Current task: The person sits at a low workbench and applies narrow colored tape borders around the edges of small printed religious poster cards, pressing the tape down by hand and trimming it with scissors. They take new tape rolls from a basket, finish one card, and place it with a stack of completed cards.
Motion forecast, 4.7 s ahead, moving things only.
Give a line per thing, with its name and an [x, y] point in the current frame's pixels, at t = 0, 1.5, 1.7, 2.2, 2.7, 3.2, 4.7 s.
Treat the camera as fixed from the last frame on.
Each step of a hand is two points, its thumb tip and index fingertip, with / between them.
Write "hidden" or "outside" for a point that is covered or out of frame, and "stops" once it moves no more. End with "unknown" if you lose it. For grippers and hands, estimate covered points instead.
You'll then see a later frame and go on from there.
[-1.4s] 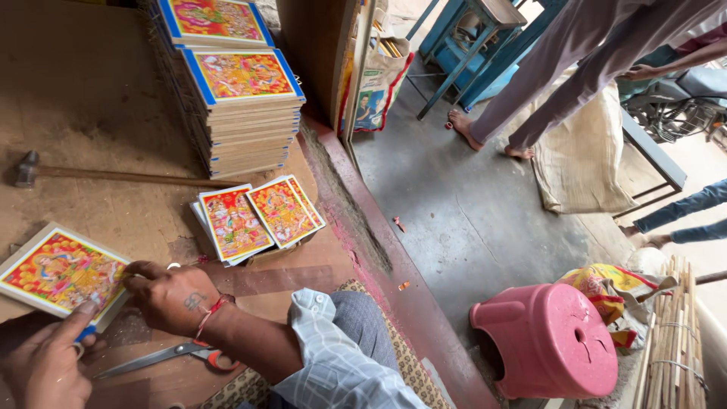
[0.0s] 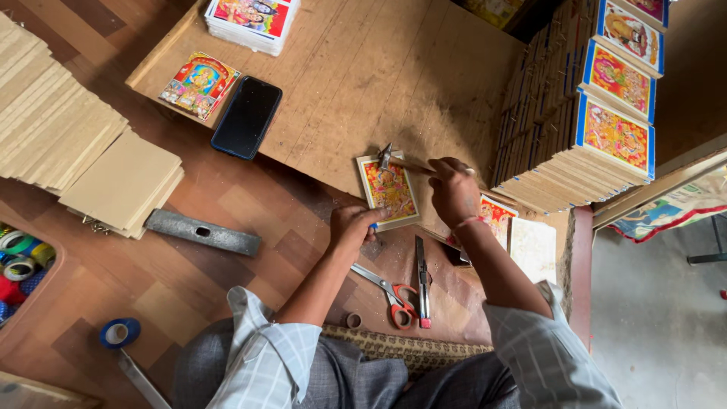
strip of blue tape: [373, 227] [394, 238] [394, 223] [399, 220] [448, 246] [421, 365] hidden
brown basket of tape rolls: [17, 276] [17, 276] [17, 276] [17, 276] [17, 276] [17, 276] outside
left hand: [385, 211]/[377, 221] [393, 248]/[381, 255] [382, 231]/[362, 242] [381, 221]/[371, 225] [433, 275]/[426, 249] [425, 382]/[419, 361] outside/[17, 288]
right hand: [433, 179]/[430, 164] [410, 235]/[407, 235] [419, 219]/[419, 218] [423, 216]/[422, 216] [461, 229]/[462, 224] [420, 398]/[429, 375] [379, 304]/[379, 301]

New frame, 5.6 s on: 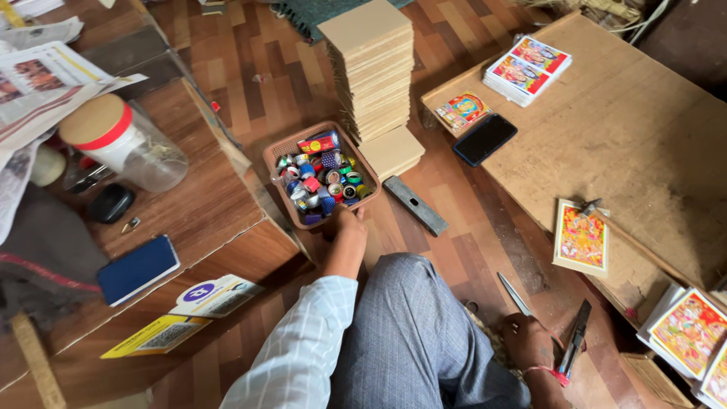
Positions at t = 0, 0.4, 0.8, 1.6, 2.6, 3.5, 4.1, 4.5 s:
green tape roll: hidden hidden hidden [565, 277] [578, 287] stops
left hand: [342, 201]/[338, 204] [348, 199]/[343, 198] [336, 154]/[335, 154] [533, 280]/[553, 263] [573, 283]/[589, 272] [570, 273]/[588, 264] [566, 273]/[579, 263] [568, 274]/[580, 264]
right hand: [503, 321]/[503, 322] [501, 321]/[509, 313] [503, 325]/[509, 321] [565, 293]/[578, 270] [588, 305]/[581, 300] [588, 307]/[602, 299] [578, 305]/[584, 298] [578, 302]/[596, 297]

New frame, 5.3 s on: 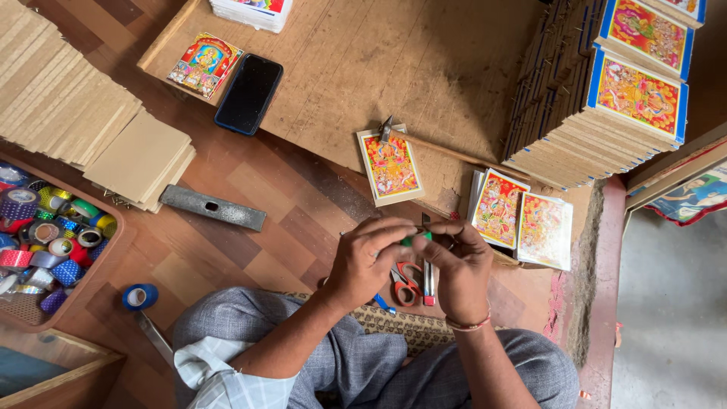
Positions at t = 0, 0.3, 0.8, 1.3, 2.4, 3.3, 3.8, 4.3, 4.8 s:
green tape roll: [416, 237] [408, 233] [403, 224] [403, 228] [399, 228] [414, 240] [402, 234] stops
left hand: [404, 245]/[411, 227] [401, 238]/[407, 221] [395, 240]/[397, 228] [394, 238]/[396, 234] [393, 241]/[394, 237] [401, 244]/[411, 228] [396, 233]/[410, 218] [399, 238]/[417, 225] [399, 236]/[415, 224]
right hand: [420, 242]/[430, 230] [433, 235]/[428, 230] [410, 253]/[420, 247] [407, 255]/[408, 251] [406, 255]/[407, 252] [419, 245]/[424, 231] [417, 258]/[422, 248] [414, 264]/[408, 256] [410, 262]/[411, 258]

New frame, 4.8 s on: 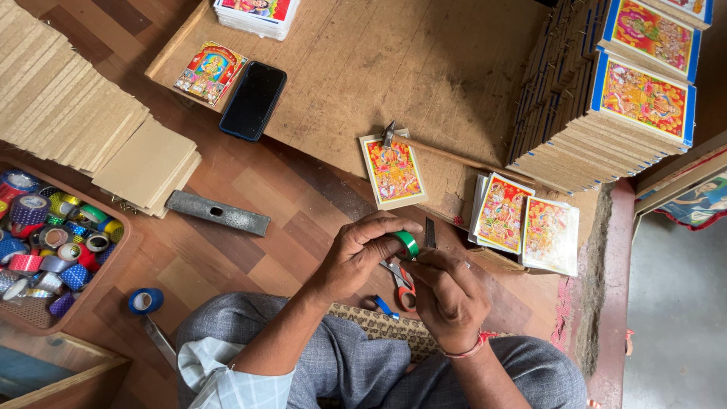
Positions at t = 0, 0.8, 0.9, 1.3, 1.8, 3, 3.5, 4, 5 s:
green tape roll: [404, 244] [402, 245] [402, 245] [403, 247] [403, 242] [369, 209] stops
left hand: [401, 241]/[417, 229] [400, 243]/[414, 229] [401, 243]/[415, 228] [402, 244]/[416, 233] [399, 238]/[411, 230] [385, 207]/[360, 215] [382, 207]/[377, 210] stops
right hand: [412, 268]/[413, 263] [424, 254]/[424, 241] [423, 256]/[422, 243] [420, 254]/[424, 245] [422, 249]/[421, 235] [433, 198]/[433, 200] [431, 196]/[434, 198] [431, 198]/[434, 198] [432, 196]/[444, 190]

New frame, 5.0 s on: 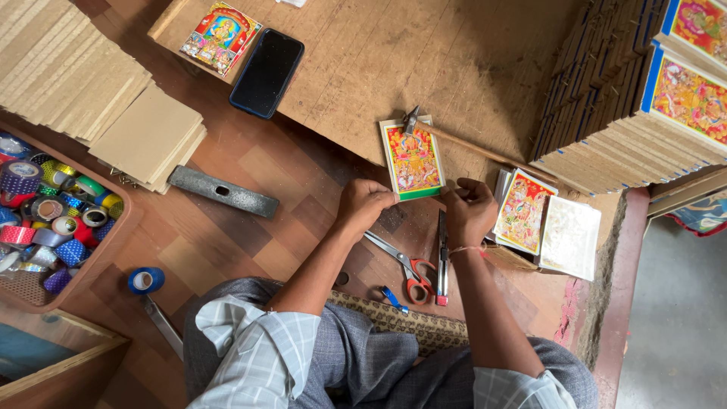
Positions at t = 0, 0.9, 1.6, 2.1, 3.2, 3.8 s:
dark utility knife with red end: [442, 258] [442, 258] [442, 258] [442, 258] [414, 211] [414, 208]
left hand: [396, 197]/[393, 200] [402, 197]/[400, 201] [406, 196]/[409, 199] [404, 190]/[406, 192] [398, 187]/[398, 192] [399, 187]/[400, 189]
right hand: [449, 188]/[461, 182] [455, 200]/[465, 167] [414, 189]/[449, 168] [451, 194]/[455, 192] [417, 218]/[406, 188] [418, 217]/[406, 186]

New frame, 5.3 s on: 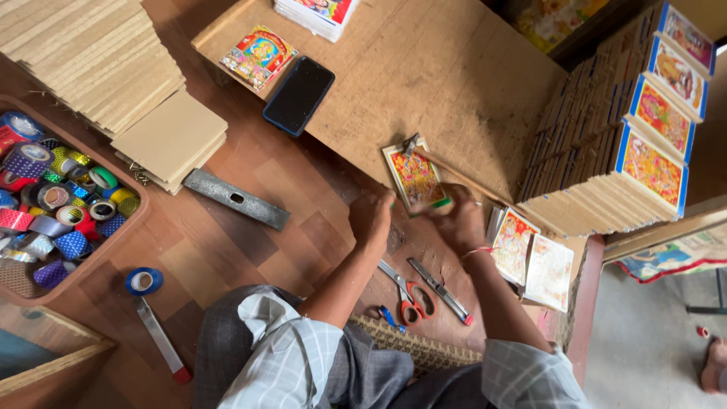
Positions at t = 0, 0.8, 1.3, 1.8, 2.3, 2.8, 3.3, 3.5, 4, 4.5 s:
religious picture card on board: [416, 177] [400, 169] [424, 175] [412, 182] stops
green tape roll: hidden hidden [393, 201] [407, 235] [415, 235] [413, 235] [394, 223] stops
left hand: [390, 193]/[388, 206] [360, 165]/[363, 174] [405, 168]/[389, 162] [416, 241]/[409, 209] [429, 247]/[424, 200] [422, 242]/[404, 245] [412, 225]/[385, 239] [409, 217]/[394, 221] [408, 220]/[399, 224] [406, 220]/[399, 225]
right hand: [422, 205]/[448, 183] [392, 196]/[420, 139] [418, 222]/[431, 199] [451, 224]/[444, 214] [435, 233]/[427, 229] [426, 234]/[423, 232] [445, 210]/[447, 211] [445, 209]/[447, 211] [446, 208]/[447, 210] [445, 207]/[452, 203]

